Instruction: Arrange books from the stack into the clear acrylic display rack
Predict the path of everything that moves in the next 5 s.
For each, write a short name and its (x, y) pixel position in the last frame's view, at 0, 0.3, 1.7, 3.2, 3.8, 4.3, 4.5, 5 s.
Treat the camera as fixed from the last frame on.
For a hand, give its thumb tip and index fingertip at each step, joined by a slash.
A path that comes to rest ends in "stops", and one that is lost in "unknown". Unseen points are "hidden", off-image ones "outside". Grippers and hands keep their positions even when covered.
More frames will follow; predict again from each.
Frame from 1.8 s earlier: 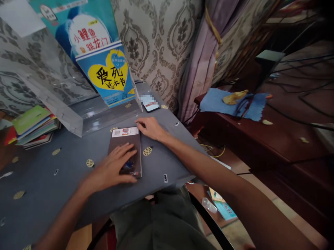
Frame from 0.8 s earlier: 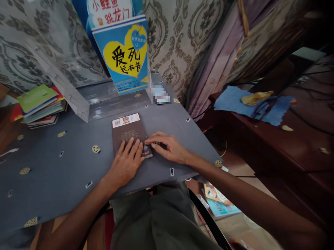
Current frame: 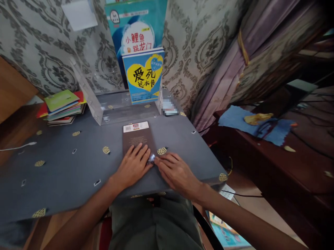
dark blue illustrated book with brown back cover: (138, 144) (137, 144) (124, 143) (123, 143) (123, 142) (123, 142) (123, 141) (125, 144)
left hand: (152, 164)/(150, 151) (139, 156)/(142, 148) (134, 137)/(134, 136) (134, 137)/(134, 134) (143, 149)/(141, 146) (143, 150)/(141, 147) (134, 144)/(137, 140) (115, 143)/(112, 142)
right hand: (159, 167)/(150, 164) (155, 164)/(151, 165) (145, 129)/(136, 125) (148, 151)/(144, 148) (152, 145)/(142, 139) (147, 153)/(143, 149) (147, 150)/(144, 152) (148, 132)/(143, 135)

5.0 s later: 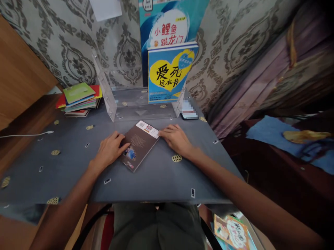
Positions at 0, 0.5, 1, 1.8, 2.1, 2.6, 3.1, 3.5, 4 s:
dark blue illustrated book with brown back cover: (138, 144) (140, 146) (140, 146) (139, 147) (140, 147) (140, 147) (132, 147) (131, 147) (128, 145)
left hand: (128, 143)/(124, 141) (136, 143)/(134, 141) (136, 143)/(136, 139) (124, 179)/(134, 174) (126, 176)/(131, 172) (153, 148)/(158, 141) (154, 142)/(152, 136) (150, 142)/(149, 142) (140, 154)/(153, 148)
right hand: (163, 135)/(157, 138) (159, 133)/(152, 132) (164, 182)/(150, 179) (160, 181)/(150, 179) (160, 181)/(150, 180) (160, 182)/(150, 180) (141, 200)/(134, 193) (158, 165)/(151, 163) (153, 153)/(146, 147)

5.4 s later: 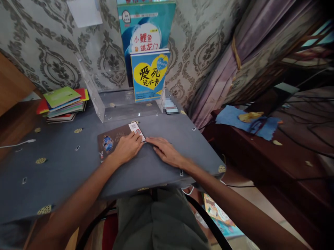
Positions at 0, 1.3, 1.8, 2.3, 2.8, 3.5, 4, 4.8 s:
dark blue illustrated book with brown back cover: (121, 142) (122, 140) (126, 136) (131, 146) (142, 148) (141, 150) (138, 148) (138, 147)
left hand: (143, 143)/(140, 141) (127, 150)/(133, 140) (119, 144)/(132, 138) (129, 127)/(135, 127) (166, 139)/(159, 142) (130, 144)/(129, 135) (131, 136)/(134, 129) (149, 170)/(156, 163)
right hand: (155, 149)/(145, 141) (144, 149)/(138, 137) (143, 140)/(140, 123) (150, 140)/(147, 146) (138, 169)/(136, 178) (142, 138)/(136, 132) (149, 128)/(142, 125) (148, 128)/(144, 124)

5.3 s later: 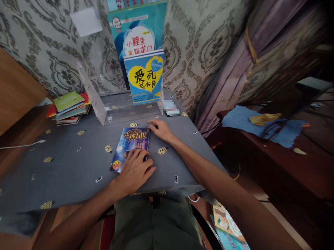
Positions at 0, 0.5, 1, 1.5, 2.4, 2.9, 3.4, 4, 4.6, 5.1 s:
dark blue illustrated book with brown back cover: (131, 149) (123, 150) (124, 149) (124, 148) (126, 151) (126, 146) stops
left hand: (153, 167)/(150, 167) (144, 148)/(140, 146) (145, 147)/(141, 147) (143, 146)/(141, 148) (96, 165)/(116, 151) (113, 164)/(121, 154) (135, 163)/(135, 153) (134, 162)/(136, 155) (133, 165)/(135, 156) (121, 142)/(123, 135)
right hand: (150, 126)/(145, 123) (147, 131)/(141, 133) (151, 135)/(145, 134) (151, 135)/(144, 131) (148, 139)/(145, 143) (144, 128)/(139, 128) (140, 130)/(136, 130) (140, 155)/(136, 156) (141, 169)/(133, 167) (137, 137)/(136, 130)

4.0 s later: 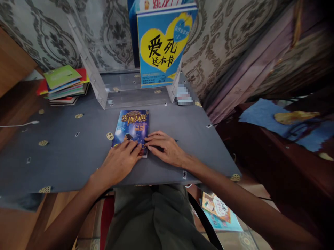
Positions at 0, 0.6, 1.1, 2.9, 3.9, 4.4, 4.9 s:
dark blue illustrated book with brown back cover: (131, 133) (131, 133) (132, 134) (148, 118) (148, 119) (150, 123) (151, 122)
left hand: (140, 154)/(141, 146) (139, 157)/(140, 147) (125, 130)/(127, 123) unknown
right hand: (148, 147)/(143, 148) (148, 162)/(139, 159) (143, 126)/(142, 118) (163, 106)/(159, 108) (160, 105)/(157, 108) (157, 108)/(159, 114) (158, 106)/(159, 112)

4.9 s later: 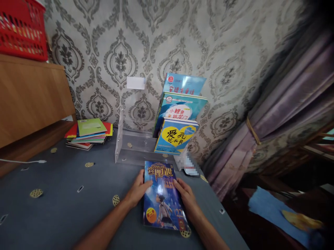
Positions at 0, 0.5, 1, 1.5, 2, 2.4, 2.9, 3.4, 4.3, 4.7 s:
dark blue illustrated book with brown back cover: (162, 194) (163, 193) (161, 193) (164, 190) (176, 158) (185, 146) (181, 151) (178, 148) (175, 155) (174, 154)
left hand: (155, 181)/(151, 172) (153, 181)/(153, 169) (149, 181)/(151, 172) (152, 179)/(152, 172) (164, 154)/(162, 142) (169, 142)/(168, 134) (168, 148)/(168, 140) (166, 146)/(165, 139) (160, 152)/(162, 146) (159, 151)/(160, 144)
right hand: (171, 178)/(170, 182) (171, 179)/(171, 179) (169, 181)/(169, 180) (173, 181)/(173, 181) (193, 158)/(187, 153) (206, 151)/(197, 142) (199, 152)/(191, 144) (196, 151)/(188, 144) (185, 155)/(182, 150) (185, 154)/(185, 148)

